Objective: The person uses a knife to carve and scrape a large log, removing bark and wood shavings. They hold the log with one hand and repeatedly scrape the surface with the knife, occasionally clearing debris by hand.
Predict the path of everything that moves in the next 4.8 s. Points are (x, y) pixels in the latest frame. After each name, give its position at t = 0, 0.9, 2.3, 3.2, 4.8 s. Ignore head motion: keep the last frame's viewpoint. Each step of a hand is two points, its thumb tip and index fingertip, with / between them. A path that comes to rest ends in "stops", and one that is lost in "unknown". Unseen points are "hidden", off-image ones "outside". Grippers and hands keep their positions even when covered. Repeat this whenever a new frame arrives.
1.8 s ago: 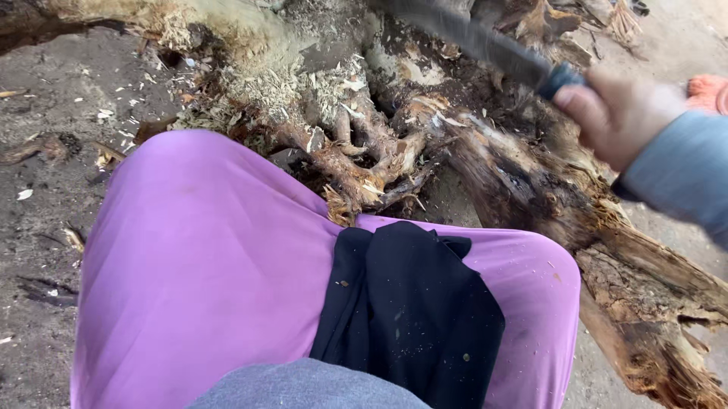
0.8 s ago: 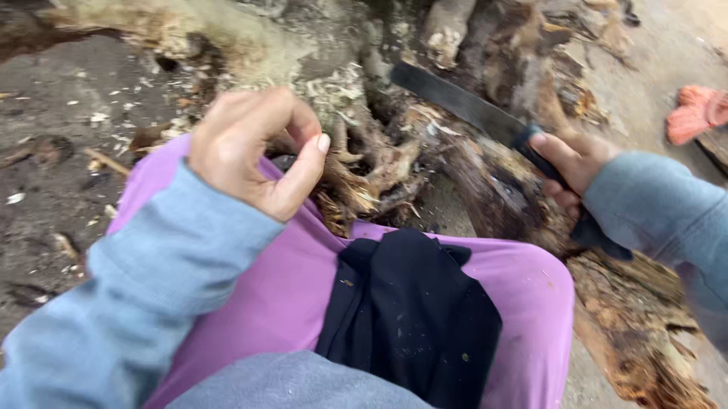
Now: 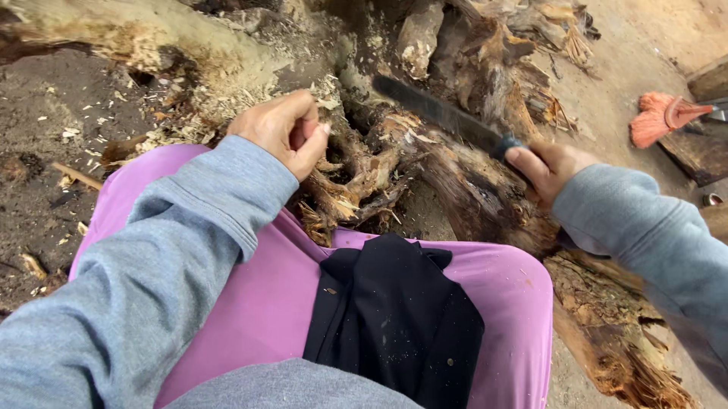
long knife with black handle: (483, 139) (482, 115) (482, 145) (484, 113) (456, 151)
left hand: (324, 131)/(304, 134) (319, 114)/(297, 122) stops
right hand: (511, 163)/(526, 175) (505, 149)/(527, 154) (495, 158)/(513, 176) (509, 141)/(529, 156) (480, 191)/(481, 197)

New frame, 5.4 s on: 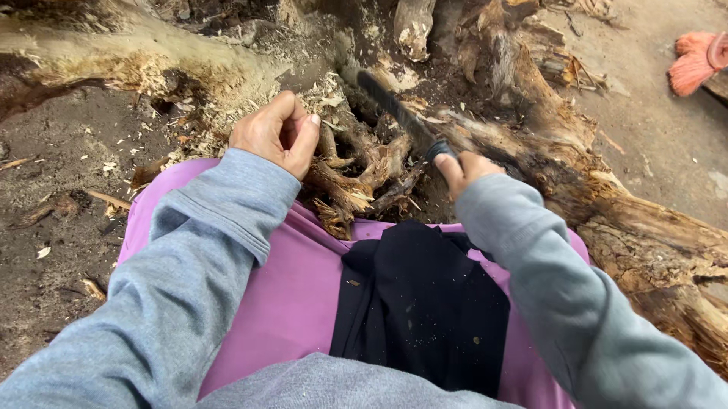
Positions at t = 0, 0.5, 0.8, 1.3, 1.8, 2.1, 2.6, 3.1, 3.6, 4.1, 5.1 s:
long knife with black handle: (423, 136) (432, 116) (416, 140) (410, 127) (412, 133) (406, 139) (394, 140) (429, 136) (430, 128) (438, 135) (412, 128)
left hand: (316, 118)/(299, 133) (318, 124)/(300, 136) (319, 123)/(300, 137) (321, 126)/(303, 141) (323, 130)/(305, 142) (322, 129)/(305, 142) (321, 131)/(304, 144) (323, 132)/(305, 147) (315, 129)/(297, 144) (319, 128)/(302, 142) (331, 132)/(313, 146)
right hand: (441, 161)/(457, 176) (444, 146)/(446, 167) (424, 163)/(429, 187) (432, 155)/(438, 151) (419, 161)/(428, 157) (419, 169)/(432, 165) (407, 158)/(417, 157) (440, 155)/(459, 171) (445, 144)/(463, 160) (454, 150)/(470, 174) (422, 158)/(442, 167)

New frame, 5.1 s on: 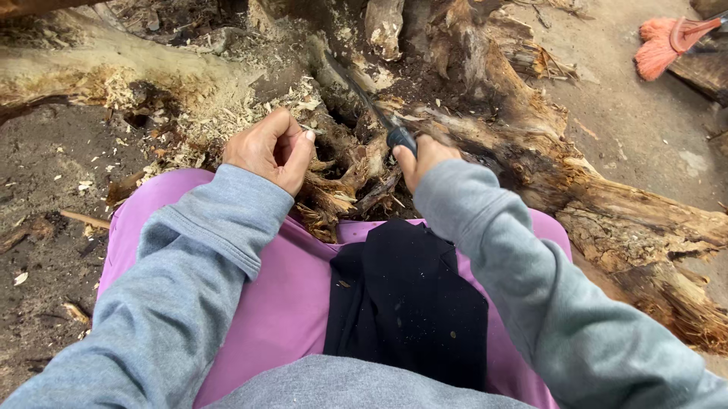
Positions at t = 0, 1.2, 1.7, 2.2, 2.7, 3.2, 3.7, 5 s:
long knife with black handle: (390, 127) (396, 141) (395, 125) (397, 74) (379, 74) (397, 151) (393, 136) (392, 141)
right hand: (402, 156)/(422, 164) (413, 151)/(418, 179) (413, 135)/(404, 169) (407, 83)/(387, 117) (388, 105)/(399, 126) (414, 171)/(417, 195) (414, 162)/(410, 188) (408, 147)/(394, 177)

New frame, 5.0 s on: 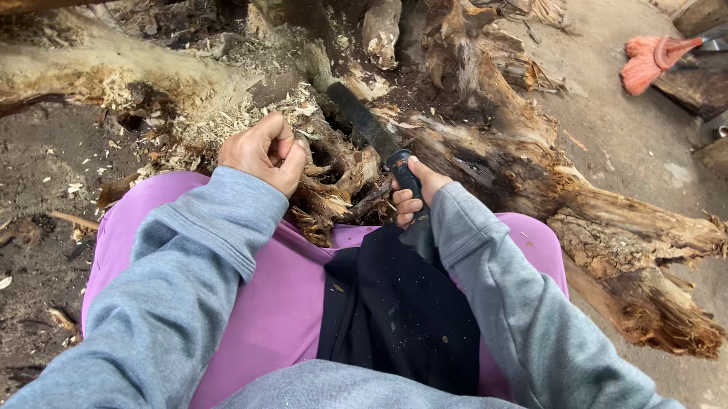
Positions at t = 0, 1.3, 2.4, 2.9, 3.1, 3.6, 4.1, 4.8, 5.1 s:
long knife with black handle: (388, 148) (382, 131) (401, 117) (396, 140) (417, 131) (422, 128) (433, 129) (415, 133) (416, 139)
left hand: (301, 144)/(279, 158) (373, 169)/(355, 172) (413, 202)/(396, 193) (444, 215)/(427, 204) (367, 202)/(351, 203) outside/(393, 403) unknown
right hand: (404, 154)/(390, 183) (393, 164)/(396, 173) (421, 151)/(424, 156) (421, 143)/(406, 176) (438, 157)/(443, 182) (446, 139)/(448, 165) (464, 152)/(459, 137) (445, 158)/(444, 145) (452, 173)/(451, 156)

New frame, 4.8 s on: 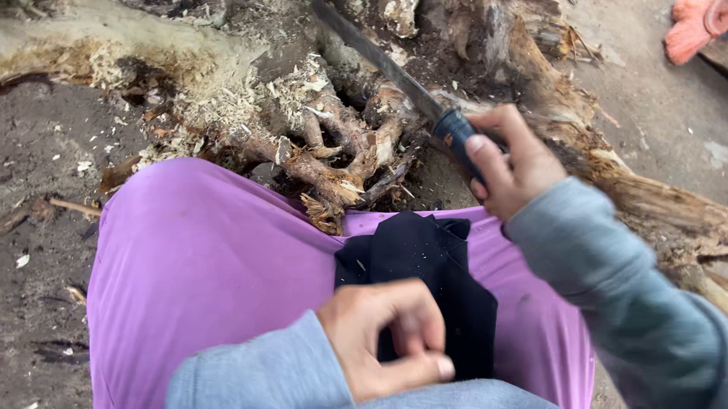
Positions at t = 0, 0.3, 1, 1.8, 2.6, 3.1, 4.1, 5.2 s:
long knife with black handle: (436, 112) (435, 119) (433, 130) (432, 167) (442, 146) (429, 131) (471, 104) (430, 131)
left hand: (432, 368)/(420, 350) (290, 154)/(282, 159) (257, 72)/(244, 83) (179, 42)/(211, 70) (191, 44)/(218, 74) (182, 43)/(209, 75) (196, 44)/(222, 74) (205, 44)/(228, 76)
right hand: (468, 142)/(467, 127) (475, 158)/(474, 139) (474, 163)/(473, 146) (468, 196)/(471, 171) (474, 171)/(472, 157) (466, 163)/(468, 145) (500, 133)/(494, 171) (469, 156)/(452, 196)

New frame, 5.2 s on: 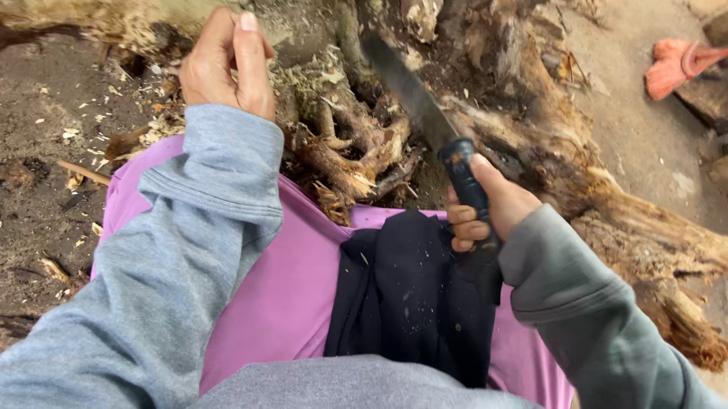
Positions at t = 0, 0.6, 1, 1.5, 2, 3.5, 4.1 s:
long knife with black handle: (441, 134) (421, 159) (445, 178) (511, 204) (492, 213) (520, 146) (501, 120)
left hand: (243, 20)/(259, 56) (264, 32)/(273, 63) (258, 32)/(273, 63) (254, 24)/(265, 63) (257, 26)/(268, 65) (258, 33)/(273, 66) (264, 30)/(275, 67)
right hand: (476, 161)/(457, 198) (455, 172)/(441, 206) (463, 195)/(453, 232) (551, 253)/(515, 258) (519, 260)/(497, 273) (535, 167)/(527, 208) (517, 137)/(504, 171)

